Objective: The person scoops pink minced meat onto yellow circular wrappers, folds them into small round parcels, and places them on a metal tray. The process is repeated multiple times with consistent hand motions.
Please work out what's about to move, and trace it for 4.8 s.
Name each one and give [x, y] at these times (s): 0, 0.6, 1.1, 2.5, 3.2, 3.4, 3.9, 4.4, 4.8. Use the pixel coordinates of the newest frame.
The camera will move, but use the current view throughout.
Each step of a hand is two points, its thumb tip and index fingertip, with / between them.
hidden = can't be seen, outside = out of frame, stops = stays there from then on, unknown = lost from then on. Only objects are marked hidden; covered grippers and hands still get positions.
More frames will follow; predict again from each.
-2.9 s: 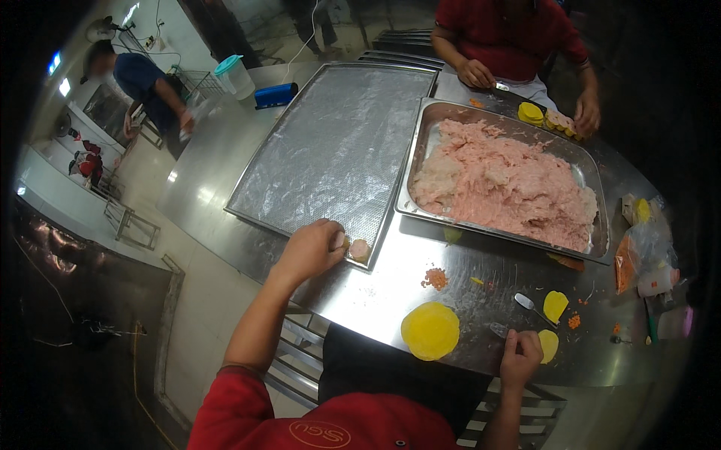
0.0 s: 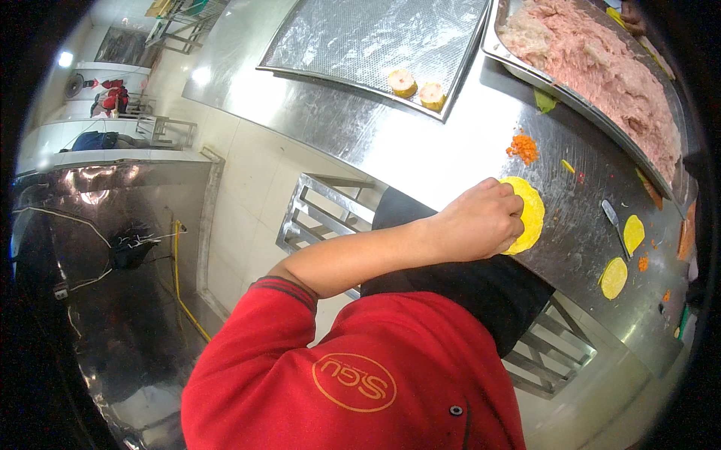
small metal spatula: hidden hidden hidden hidden [609, 133] [567, 159] [540, 193] [521, 227] [565, 248]
yellow round dumpling wrapper: [518, 211] [510, 205] [486, 186] [483, 198] [505, 182] [532, 156] [530, 167] [498, 213] [486, 210]
left hand: [509, 239]/[506, 235] [510, 196]/[509, 193] [482, 173]/[491, 164] [476, 179]/[490, 195] [485, 157]/[510, 164] [500, 129]/[534, 132] [520, 180]/[526, 141] [508, 236]/[520, 203] [500, 234]/[511, 209]

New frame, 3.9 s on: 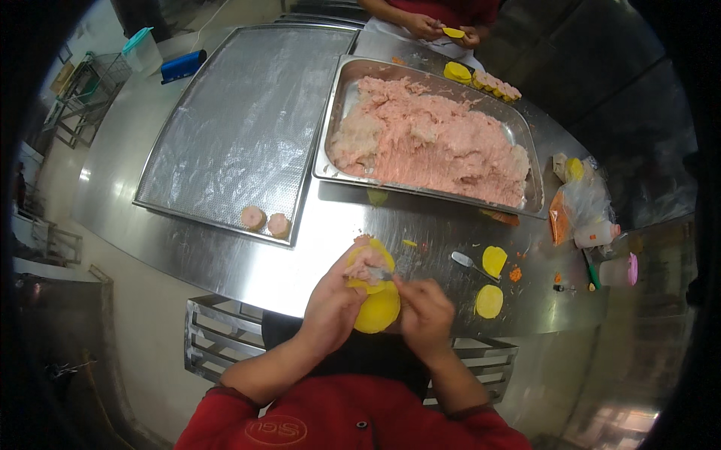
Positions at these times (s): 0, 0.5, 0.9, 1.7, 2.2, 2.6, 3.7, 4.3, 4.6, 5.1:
small metal spatula: [388, 277] [380, 309] [422, 311] [378, 328] [379, 343] [381, 329] [397, 324] [400, 328] [375, 343] [382, 327]
yellow round dumpling wrapper: [370, 265] [356, 306] [346, 306] [358, 331] [354, 327] [352, 333] [365, 336] [365, 334] [362, 344] [355, 336]
left hand: [362, 283]/[363, 241] [370, 320]/[372, 292] [365, 319]/[367, 298] [374, 337]/[373, 319] [377, 334]/[372, 320] [374, 341]/[367, 333] [383, 342]/[382, 327] [379, 342]/[379, 325] [380, 350]/[374, 340] [378, 342]/[372, 332]
right hand: [405, 293]/[397, 278] [399, 322]/[382, 305] [422, 316]/[425, 307] [381, 326]/[401, 319] [385, 339]/[408, 331] [385, 326]/[406, 322] [400, 320]/[416, 323] [401, 323]/[414, 324] [384, 333]/[401, 328] [385, 321]/[403, 322]

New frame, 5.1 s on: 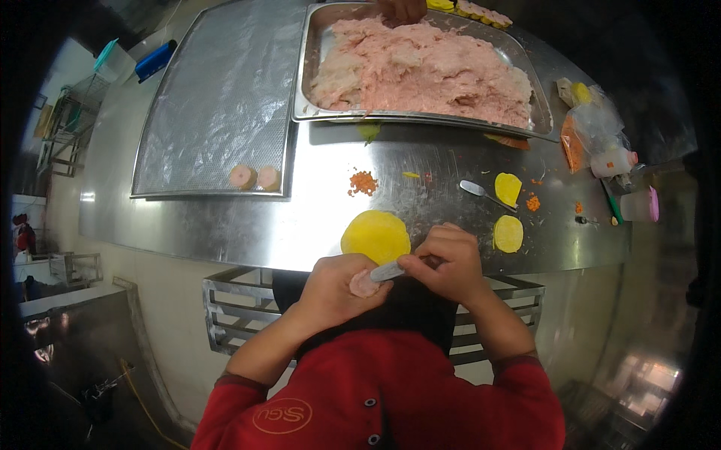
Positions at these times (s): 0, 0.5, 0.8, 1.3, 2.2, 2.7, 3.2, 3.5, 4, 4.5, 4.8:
small metal spatula: [391, 270] [407, 272] [378, 280] [377, 274] [391, 93] [363, 70] [358, 78] [348, 193] [381, 265] [392, 264] [397, 254]
yellow round dumpling wrapper: [364, 283] [373, 279] [366, 282] [369, 279] [323, 245] [329, 248] [327, 243] [327, 235] [359, 272] stops
left hand: [390, 288]/[382, 276] [391, 283]/[387, 263] [386, 289]/[378, 276] [388, 281]/[380, 269] [346, 246]/[333, 234] [350, 248]/[337, 239] [346, 242]/[334, 237] [354, 239]/[346, 227] [388, 280]/[379, 267] [393, 288]/[385, 274] [391, 281]/[388, 258]
right hand: [393, 264]/[413, 262] [410, 263]/[428, 259] [387, 271]/[408, 263] [388, 264]/[412, 262] [405, 99]/[402, 92] [384, 76]/[382, 72] [374, 77]/[377, 81] [372, 192]/[361, 181] [413, 259]/[388, 247] [419, 264]/[399, 250] [423, 256]/[408, 244]

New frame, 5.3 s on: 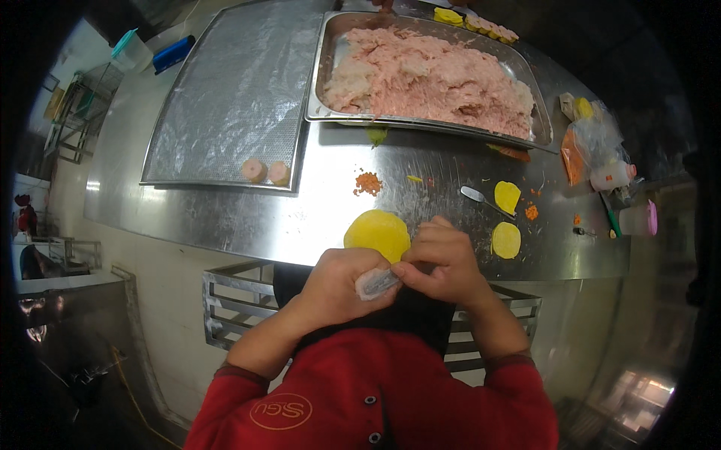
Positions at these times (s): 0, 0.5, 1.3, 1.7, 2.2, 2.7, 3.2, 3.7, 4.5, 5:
small metal spatula: [384, 280] [397, 271] [391, 273] [395, 266] [381, 268] [393, 284] [378, 269] [414, 214] [395, 166] [385, 236]
yellow round dumpling wrapper: [372, 285] [369, 282] [363, 286] [363, 282] [365, 279] [358, 275] [361, 280] [347, 253] [328, 256] [360, 248]
left hand: [392, 290]/[382, 277] [395, 287]/[387, 273] [389, 294]/[382, 281] [390, 287]/[382, 276] [389, 284]/[384, 267] [382, 282]/[377, 268] [384, 285]/[377, 272] [365, 266]/[359, 245] [350, 258]/[340, 250] [384, 257]/[375, 246]
right hand: [399, 268]/[414, 263] [399, 261]/[416, 260] [397, 269]/[413, 259] [400, 260]/[418, 255] [398, 258]/[410, 260] [396, 272]/[412, 265] [391, 259]/[405, 256] [417, 217]/[417, 210] [412, 177]/[409, 167] [404, 239]/[392, 226]

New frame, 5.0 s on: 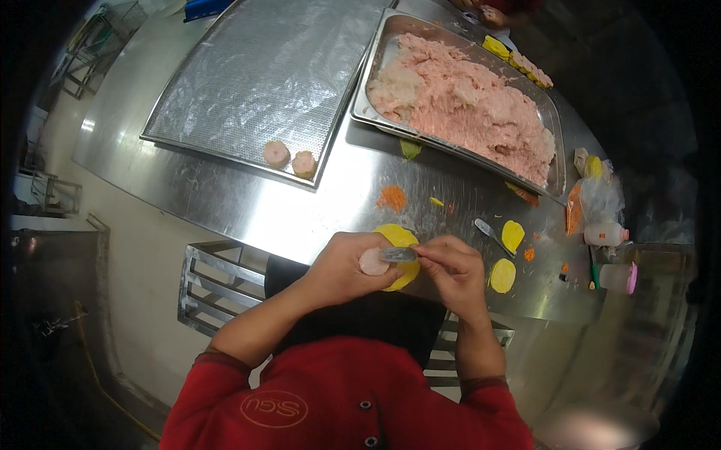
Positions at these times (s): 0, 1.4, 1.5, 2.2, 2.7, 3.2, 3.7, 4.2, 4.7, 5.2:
small metal spatula: [402, 254] [393, 287] [402, 276] [392, 285] [457, 265] [452, 272] [453, 273] [454, 273] [453, 272] [459, 270]
yellow round dumpling wrapper: [374, 261] [378, 291] [373, 287] [377, 288] [316, 239] [296, 230] [297, 230] [297, 232] [297, 232] [242, 143]
left hand: [397, 275]/[389, 261] [393, 299]/[390, 283] [394, 299]/[389, 283] [396, 295]/[389, 282] [323, 257]/[333, 221] [305, 248]/[309, 219] [299, 240]/[302, 216] [306, 240]/[305, 218] [297, 247]/[305, 220] [244, 156]/[245, 135]
right hand: [420, 260]/[411, 246] [410, 281]/[418, 268] [407, 273]/[419, 262] [403, 274]/[413, 267] [464, 266]/[466, 266] [463, 270]/[466, 275] stops

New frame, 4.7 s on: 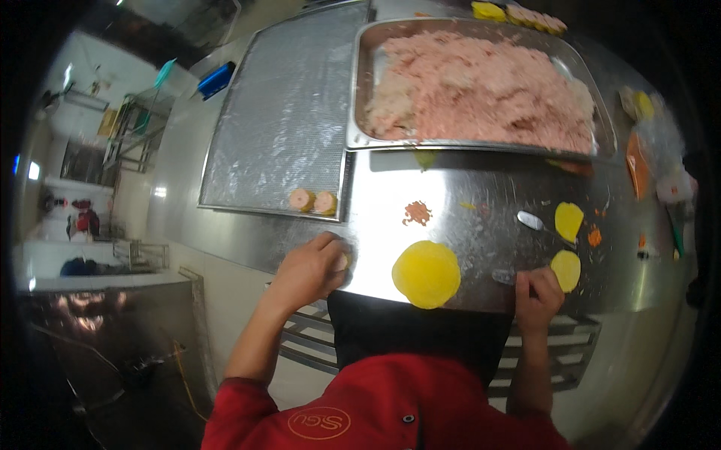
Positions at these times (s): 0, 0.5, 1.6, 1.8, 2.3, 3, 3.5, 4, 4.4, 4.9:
small metal spatula: [507, 277] [516, 273] [530, 265] [485, 255] [442, 236] [516, 237] [531, 106] [508, 113] [504, 81] [514, 130]
yellow round dumpling wrapper: [340, 262] [278, 194] stops
yellow round dumpling wrapper: hidden hidden hidden hidden [427, 276] [430, 262] [398, 267] [401, 270] stops
left hand: [341, 276]/[345, 251] [282, 206]/[278, 188] [292, 223]/[270, 175] [365, 302]/[327, 190] [427, 327]/[437, 252] [424, 269]/[422, 263] [392, 258]/[392, 249] [398, 260]/[410, 254] stops
right hand: [519, 274]/[522, 278] [525, 271]/[527, 277] [532, 264]/[532, 263] [498, 269]/[493, 259] [468, 260]/[461, 247] [522, 255]/[520, 241] [542, 123]/[534, 104] [530, 127]/[521, 118] [532, 106]/[520, 88] [526, 131]/[518, 128]

